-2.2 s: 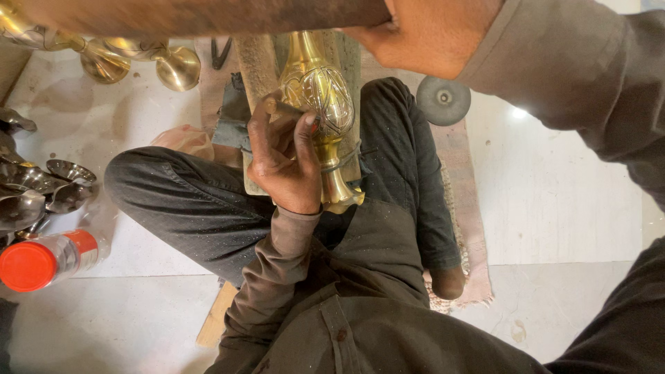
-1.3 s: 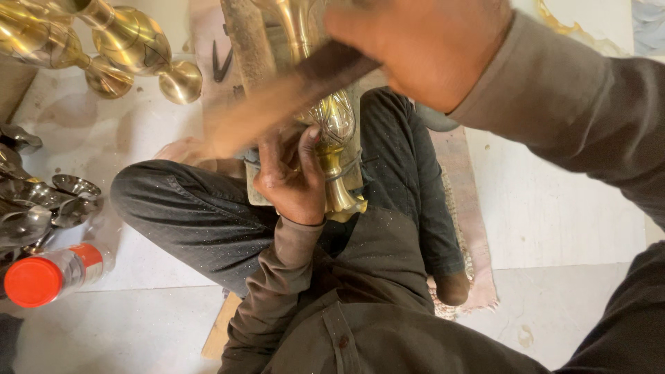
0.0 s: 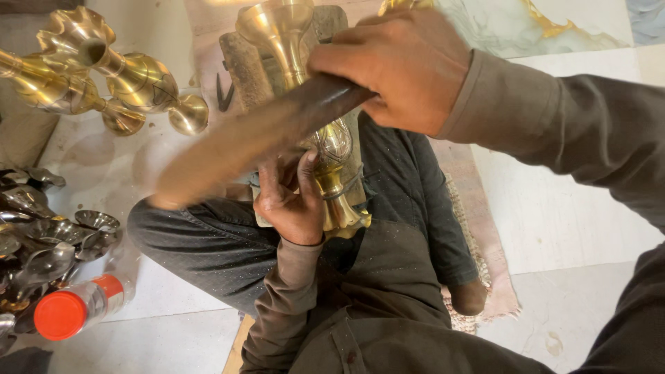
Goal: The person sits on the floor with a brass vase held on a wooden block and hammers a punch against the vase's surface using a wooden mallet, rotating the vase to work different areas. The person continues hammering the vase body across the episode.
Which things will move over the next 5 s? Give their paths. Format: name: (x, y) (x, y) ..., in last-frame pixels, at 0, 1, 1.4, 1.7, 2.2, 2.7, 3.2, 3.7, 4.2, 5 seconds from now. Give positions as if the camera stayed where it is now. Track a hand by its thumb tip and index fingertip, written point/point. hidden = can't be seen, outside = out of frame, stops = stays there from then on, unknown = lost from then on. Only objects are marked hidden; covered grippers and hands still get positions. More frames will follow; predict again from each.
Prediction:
wooden mallet stick: (265, 135) (249, 103) (286, 140) (262, 133) (271, 130) (265, 129) (267, 119) (282, 118) (287, 95) (311, 130)
left hand: (308, 154)/(287, 138) (309, 157)/(295, 148) (309, 157)/(296, 146) (309, 158)/(290, 140) (309, 159)/(292, 143) (307, 159)/(295, 147) (310, 159)/(298, 148) (312, 159)/(299, 140) (315, 158)/(304, 137) (320, 156)/(310, 136)
right hand: (364, 89)/(331, 68) (359, 87)/(337, 69) (359, 86)/(338, 73) (358, 85)/(339, 68) (360, 85)/(343, 66) (370, 104)/(350, 81) (365, 101)/(347, 86) (367, 101)/(350, 76) (361, 93)/(357, 74) (378, 94)/(359, 71)

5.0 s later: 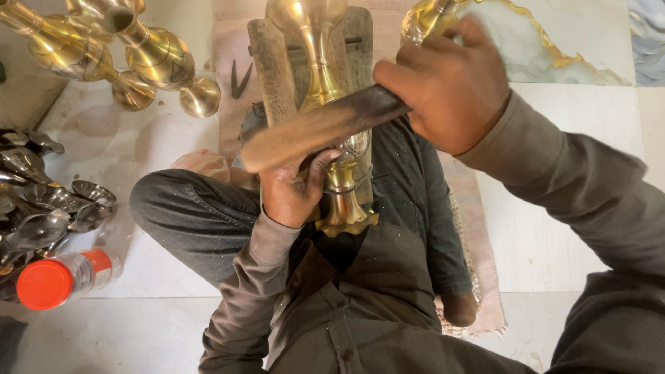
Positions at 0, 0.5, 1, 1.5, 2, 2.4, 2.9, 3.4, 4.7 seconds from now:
wooden mallet stick: (327, 125) (324, 129) (332, 129) (368, 101) (369, 100) (344, 145) (358, 153) (360, 169) (330, 155)
left hand: (331, 152)/(325, 131) (331, 154)/(329, 138) (331, 156)/(331, 141) (331, 155)/(332, 143) (323, 158)/(332, 148) (317, 167)/(326, 151) (321, 174)/(322, 151) (327, 176)/(324, 149) (316, 178)/(321, 159)
right hand: (398, 98)/(383, 72) (404, 99)/(391, 88) (409, 101)/(394, 84) (403, 104)/(389, 85) (393, 103)/(386, 88) (404, 105)/(391, 87) (387, 99)/(386, 93) (395, 108)/(382, 103) (392, 110)/(387, 100)

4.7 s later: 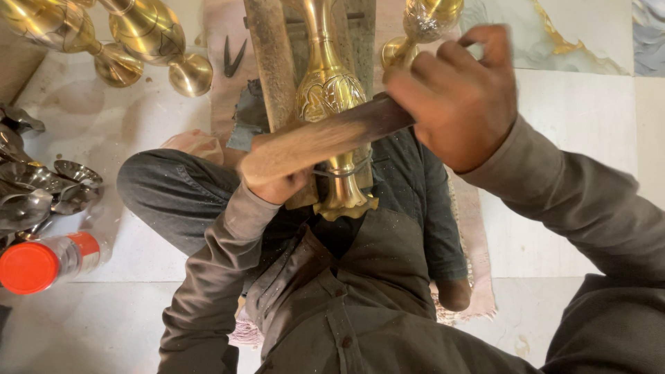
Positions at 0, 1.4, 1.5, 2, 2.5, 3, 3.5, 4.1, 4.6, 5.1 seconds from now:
wooden mallet stick: (330, 137) (343, 163) (329, 140) (331, 144) (378, 104) (392, 132) (476, 125) (414, 131) (424, 133) (388, 141)
metal punch with red tip: hidden hidden hidden hidden (286, 109) (362, 129) (367, 131) (360, 131) (368, 133) (329, 64)
left hand: (313, 162)/(318, 142) (317, 169)/(325, 144) (301, 164)/(329, 146) (311, 156)/(322, 137) (303, 125)/(292, 100) (348, 142)/(376, 116) (351, 142)/(380, 117) (345, 140)/(374, 121) (343, 139)/(383, 118) (331, 85)/(345, 41)
right hand: (396, 91)/(392, 80) (386, 100)/(388, 93) (393, 89)/(389, 89) (398, 90)/(397, 88) (402, 137)/(417, 103) (407, 171)/(422, 125) (437, 153)/(461, 125) (433, 155)/(448, 123) (436, 159)/(460, 129) (402, 179)/(421, 135)

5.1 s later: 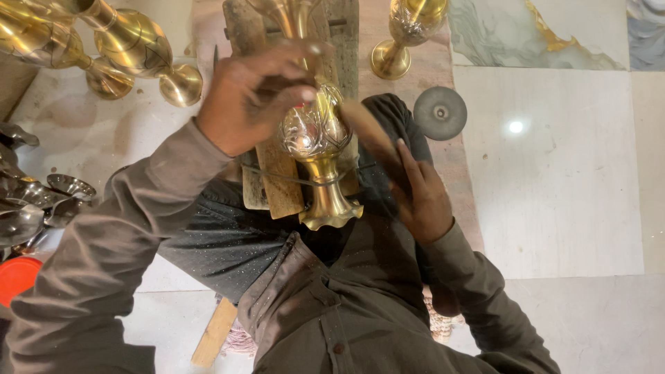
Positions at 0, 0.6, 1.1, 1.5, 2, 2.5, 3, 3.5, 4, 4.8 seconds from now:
wooden mallet stick: (378, 145) (389, 154) (454, 244) (457, 248) (448, 250) (455, 170) (388, 167) (376, 131) (379, 124) (369, 70)
metal punch with red tip: (310, 73) (287, 69) (235, 86) (202, 89) (221, 87) (319, 100) (351, 126) (290, 97) (327, 91) (333, 88)
engraved brass vase: (315, 123) (315, 123) (315, 123) (315, 123) (315, 123) (320, 121) (317, 144) stops
left hand: (314, 93)/(324, 49) (289, 86)/(287, 42) (240, 100)/(234, 66) (210, 101)/(202, 76) (229, 103)/(227, 78) (324, 117)/(339, 86) (340, 139)/(365, 111) (309, 100)/(300, 67) (328, 109)/(326, 66) (334, 106)/(338, 61)
right hand: (393, 183)/(410, 139) (391, 192)/(408, 161) (444, 243)/(432, 256) (435, 247)/(415, 258) (425, 247)/(417, 247) (429, 206)/(452, 193) (389, 209)/(403, 174) (412, 155)/(421, 136) (410, 146)/(413, 135) (398, 98)/(399, 84)

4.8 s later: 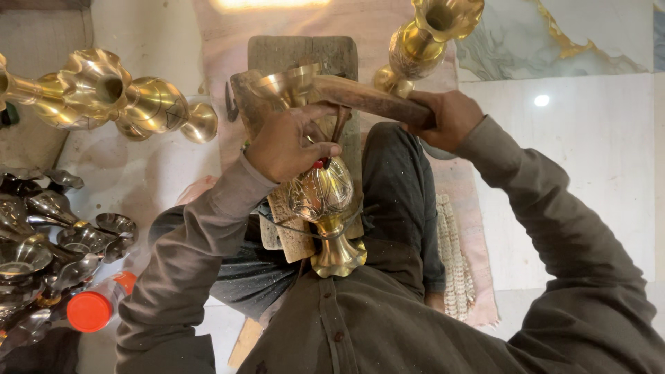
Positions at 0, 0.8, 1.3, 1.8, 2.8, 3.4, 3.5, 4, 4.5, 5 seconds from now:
wooden mallet stick: (372, 101) (390, 87) (399, 78) (413, 67) (403, 109) (408, 107) (381, 113) (384, 114) (401, 114) (413, 103)
left hand: (338, 149)/(340, 105) (342, 151)/(346, 107) (342, 151)/(348, 106) (340, 152)/(352, 110) (340, 155)/(355, 114) (338, 153)/(353, 117) (338, 154)/(353, 117) (338, 151)/(355, 117) stops
right hand: (401, 127)/(402, 113) (395, 131)/(397, 116) (391, 131)/(392, 117) (394, 133)/(397, 120) (397, 140)/(403, 130) stops

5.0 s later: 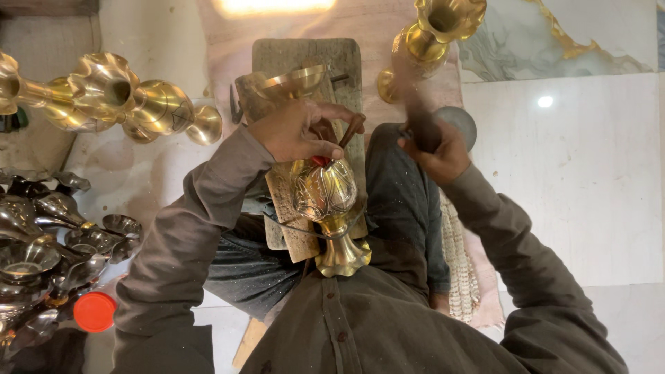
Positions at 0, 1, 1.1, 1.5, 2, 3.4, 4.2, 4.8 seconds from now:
wooden mallet stick: (416, 104) (414, 109) (445, 85) (377, 152) (382, 132) (330, 77) (335, 36) (329, 79)
metal punch with red tip: (347, 136) (350, 135) (349, 135) (326, 115) (315, 127) stops
left hand: (343, 156)/(361, 120) (341, 156)/(359, 122) (343, 156)/(361, 122) (329, 133)/(334, 96) (325, 143)/(308, 106) (327, 138)/(309, 106) (326, 137)/(307, 108) (326, 139)/(309, 112)
right hand: (403, 143)/(409, 130) (403, 146)/(411, 129) (405, 144)/(409, 132) (395, 178)/(407, 166) (428, 138)/(429, 129) (389, 83)/(378, 64) (377, 88)/(374, 65) (393, 82)/(380, 62)

